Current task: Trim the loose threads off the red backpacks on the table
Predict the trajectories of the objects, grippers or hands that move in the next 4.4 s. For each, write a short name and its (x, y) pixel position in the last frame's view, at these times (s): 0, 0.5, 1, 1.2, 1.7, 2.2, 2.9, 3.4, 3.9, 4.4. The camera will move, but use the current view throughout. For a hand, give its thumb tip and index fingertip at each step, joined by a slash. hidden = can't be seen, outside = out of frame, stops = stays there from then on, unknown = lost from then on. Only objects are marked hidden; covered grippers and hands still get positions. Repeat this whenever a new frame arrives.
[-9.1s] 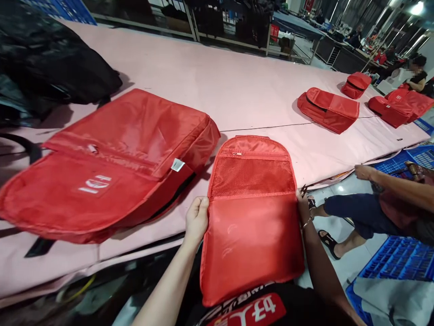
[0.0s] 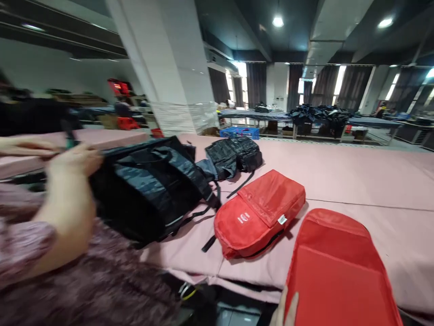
red backpack with white logo: hidden outside outside outside outside outside (397, 309) (430, 302) (406, 291) (402, 288)

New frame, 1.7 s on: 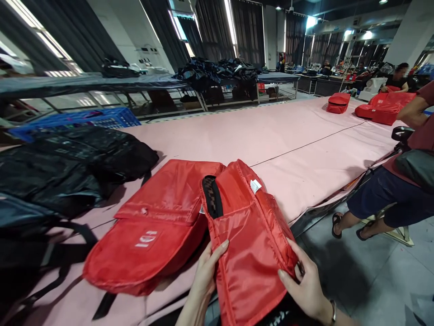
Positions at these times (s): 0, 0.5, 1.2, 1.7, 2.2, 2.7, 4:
red backpack with white logo: (248, 240) (267, 209) (265, 195) (277, 181) (268, 183) stops
small black thread snips: hidden hidden (300, 223) (321, 182) (298, 254) (294, 256) (294, 253)
left hand: (169, 240)/(167, 231) (216, 262)/(217, 249) (156, 237)/(155, 240) (213, 250)/(212, 256) (214, 252)/(215, 253) stops
right hand: (221, 268)/(226, 239) (262, 228)/(249, 218) (239, 232)/(234, 222) (251, 199)/(249, 196) (227, 263)/(225, 261) (226, 262)/(225, 266) (225, 255)/(227, 262)

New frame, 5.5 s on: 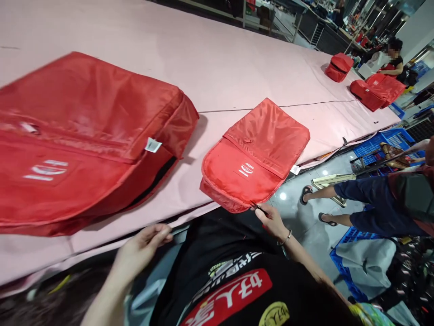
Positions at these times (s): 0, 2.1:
small black thread snips: (258, 208) (198, 157)
left hand: (111, 226)/(109, 230) (71, 218)/(62, 216)
right hand: (194, 210)/(189, 211) (126, 189)/(131, 190)

